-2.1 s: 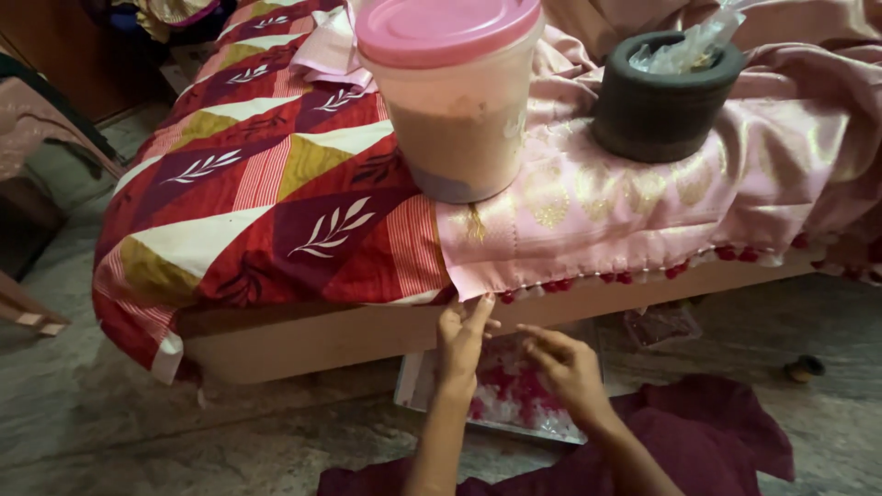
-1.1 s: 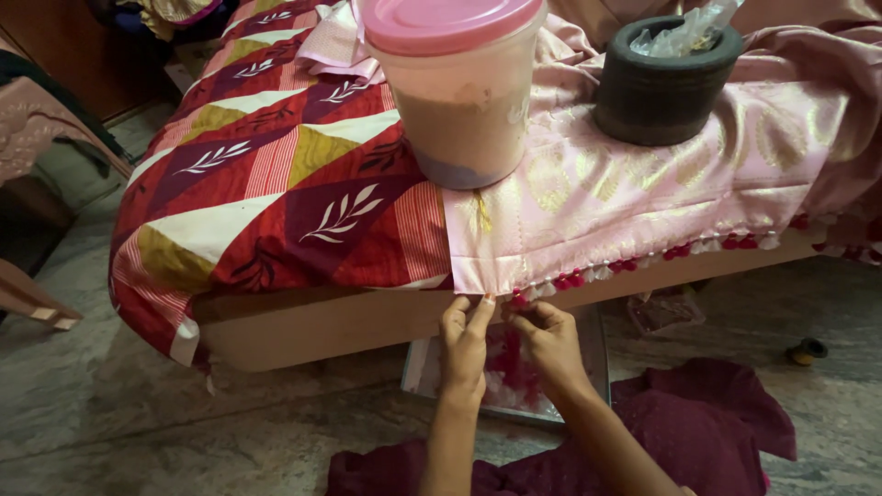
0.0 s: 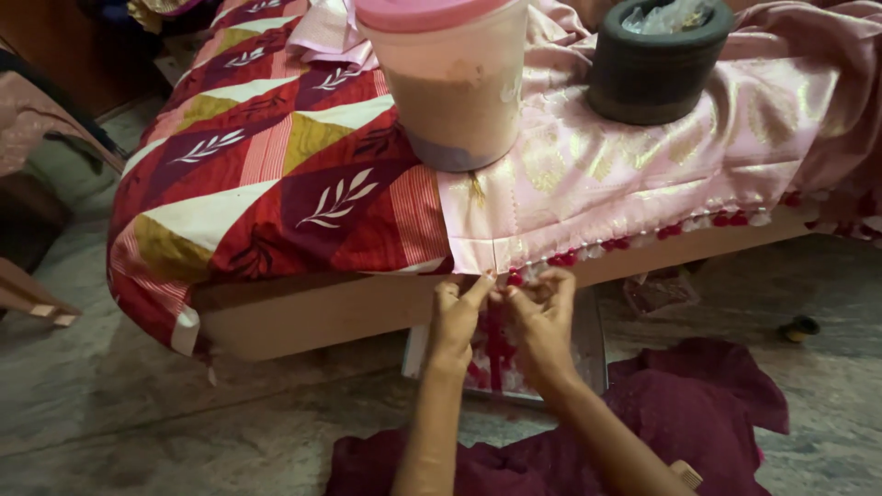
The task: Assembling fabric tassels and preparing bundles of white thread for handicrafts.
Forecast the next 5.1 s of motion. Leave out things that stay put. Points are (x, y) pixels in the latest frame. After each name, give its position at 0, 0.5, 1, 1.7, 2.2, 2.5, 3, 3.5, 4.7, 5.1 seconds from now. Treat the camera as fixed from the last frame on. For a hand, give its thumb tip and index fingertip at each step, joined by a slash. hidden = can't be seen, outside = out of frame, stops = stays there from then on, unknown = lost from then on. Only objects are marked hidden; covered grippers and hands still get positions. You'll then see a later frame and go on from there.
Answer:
red thread bundle: (496, 335) (502, 335) (506, 321) (506, 322) (500, 323) (499, 322) (492, 321) (495, 304) (518, 353) (503, 348)
left hand: (491, 274)/(498, 280) (486, 252)/(505, 258) (476, 258)/(486, 258) (502, 269)/(516, 269) (495, 275)/(515, 271) (493, 272)/(509, 273) (488, 271)/(502, 264) (487, 285)/(511, 269) (493, 293)/(478, 290) (491, 303)/(478, 310)
right hand: (508, 290)/(527, 272) (493, 290)/(491, 277) (505, 287)/(504, 283) (512, 252)/(507, 247) (508, 253)/(502, 248) (505, 251)/(499, 246) (508, 234)/(504, 232) (508, 211)/(503, 208) (539, 452)/(539, 452) (524, 329)/(512, 359)

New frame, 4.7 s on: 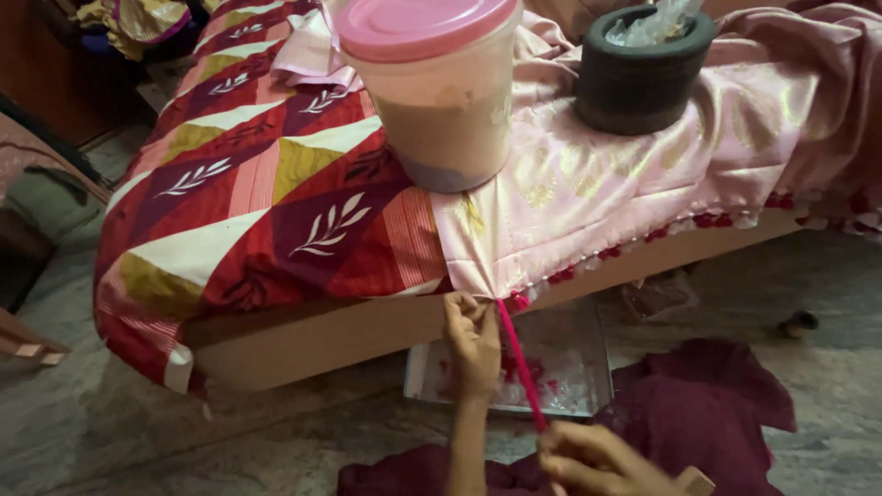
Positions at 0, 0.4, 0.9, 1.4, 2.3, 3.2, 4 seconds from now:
red thread bundle: (521, 365) (505, 360) (484, 334) (496, 327) (487, 320) (481, 319) (489, 339)
beige comb: (693, 482) (693, 482) (693, 482) (693, 482) (578, 263) (574, 325) (581, 476)
left hand: (490, 305)/(475, 303) (489, 315)/(476, 323) (472, 301)/(467, 291) (483, 287)/(492, 284) (473, 276)/(486, 280) (479, 286)/(487, 299) (480, 312)/(479, 315)
right hand: (551, 466)/(551, 467) (524, 338)/(514, 371) (489, 297)/(482, 309) (551, 373)/(557, 340) (529, 292)/(505, 273) (519, 307)/(505, 306) (476, 294)/(476, 310)

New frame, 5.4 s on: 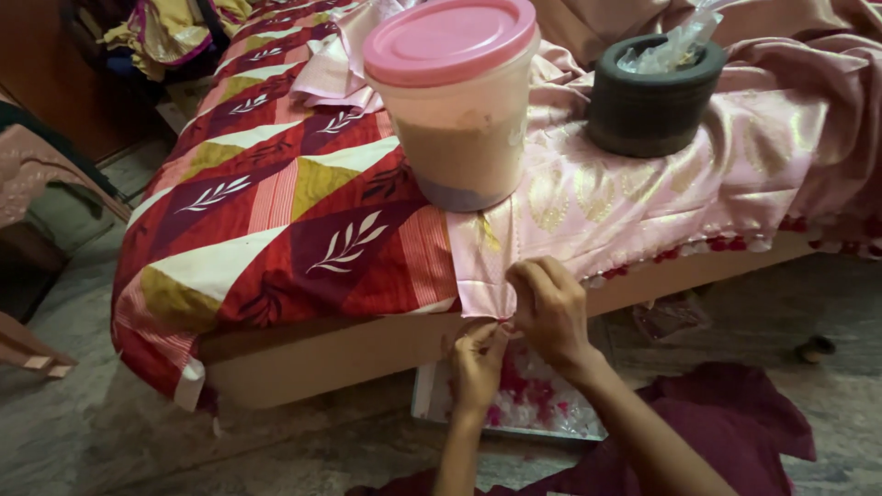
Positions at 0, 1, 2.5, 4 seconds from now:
right hand: (516, 274)/(515, 270) (507, 254)/(509, 249) (512, 253)/(501, 260) (514, 287)/(514, 262)

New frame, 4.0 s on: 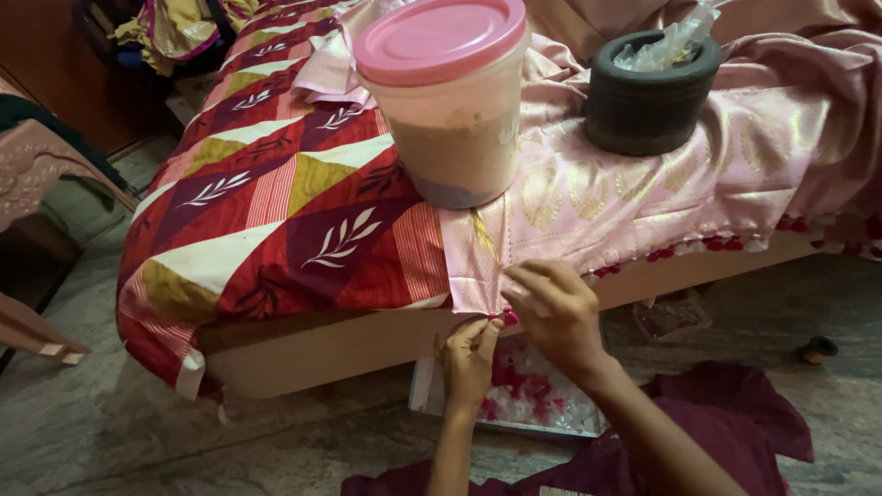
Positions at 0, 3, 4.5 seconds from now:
right hand: (511, 289)/(512, 264) outside (678, 481)/(671, 477)

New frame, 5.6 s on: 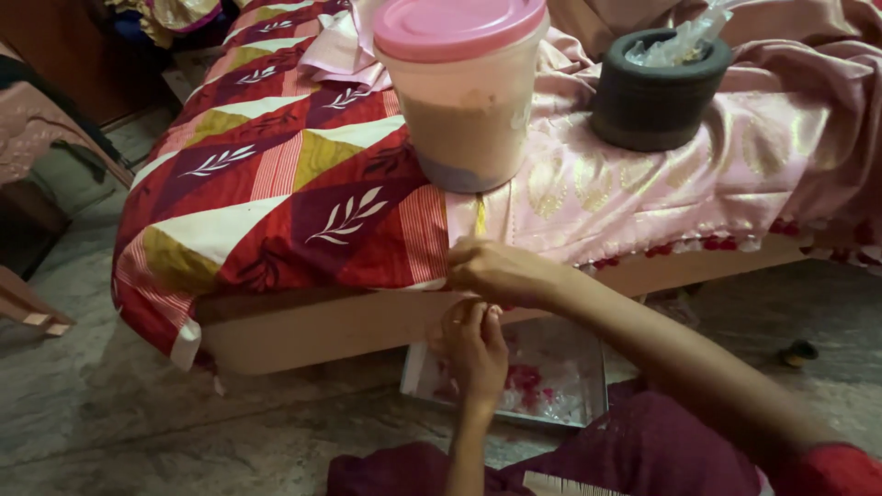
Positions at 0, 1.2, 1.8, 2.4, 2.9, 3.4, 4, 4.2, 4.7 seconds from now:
red thread bundle: (513, 369) (509, 347) (499, 335) (516, 354) (505, 346) (504, 333) (516, 352) (510, 352) (534, 354)
right hand: (468, 285)/(457, 279) (465, 299)/(452, 289) (491, 321)/(488, 309) (471, 304)/(465, 296) (499, 325)/(495, 310) (501, 326)/(498, 311) (508, 314)/(500, 312) (503, 310)/(497, 313) (511, 309)/(506, 310)

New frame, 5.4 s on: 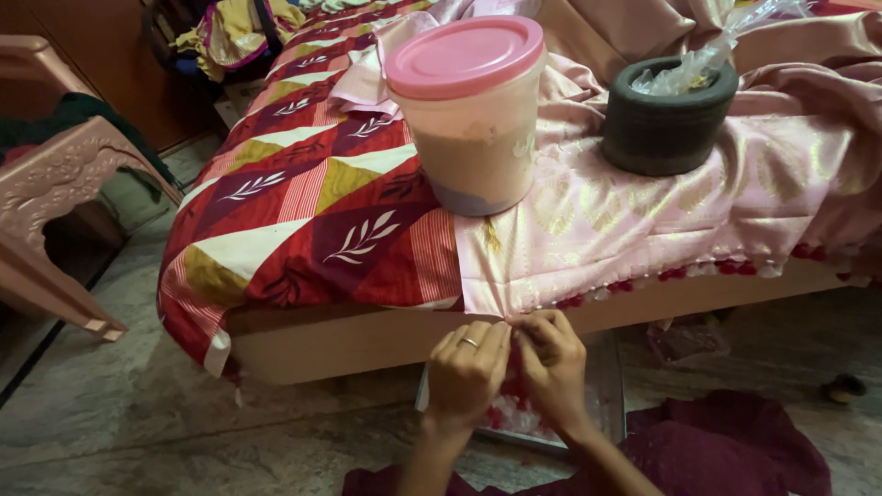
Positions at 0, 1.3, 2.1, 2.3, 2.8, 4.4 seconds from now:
red thread bundle: (513, 369) (513, 369) (513, 369) (513, 369) (513, 369) (511, 347)
left hand: (503, 332)/(497, 331) (507, 321)/(503, 314) (503, 309)/(501, 308) (494, 304)/(490, 308) (509, 300)/(523, 319) (499, 342)/(505, 344)
right hand: (519, 332)/(511, 321) (525, 321)/(519, 309) (520, 319)/(517, 315) (531, 313)/(531, 312) (538, 298)/(537, 300) outside

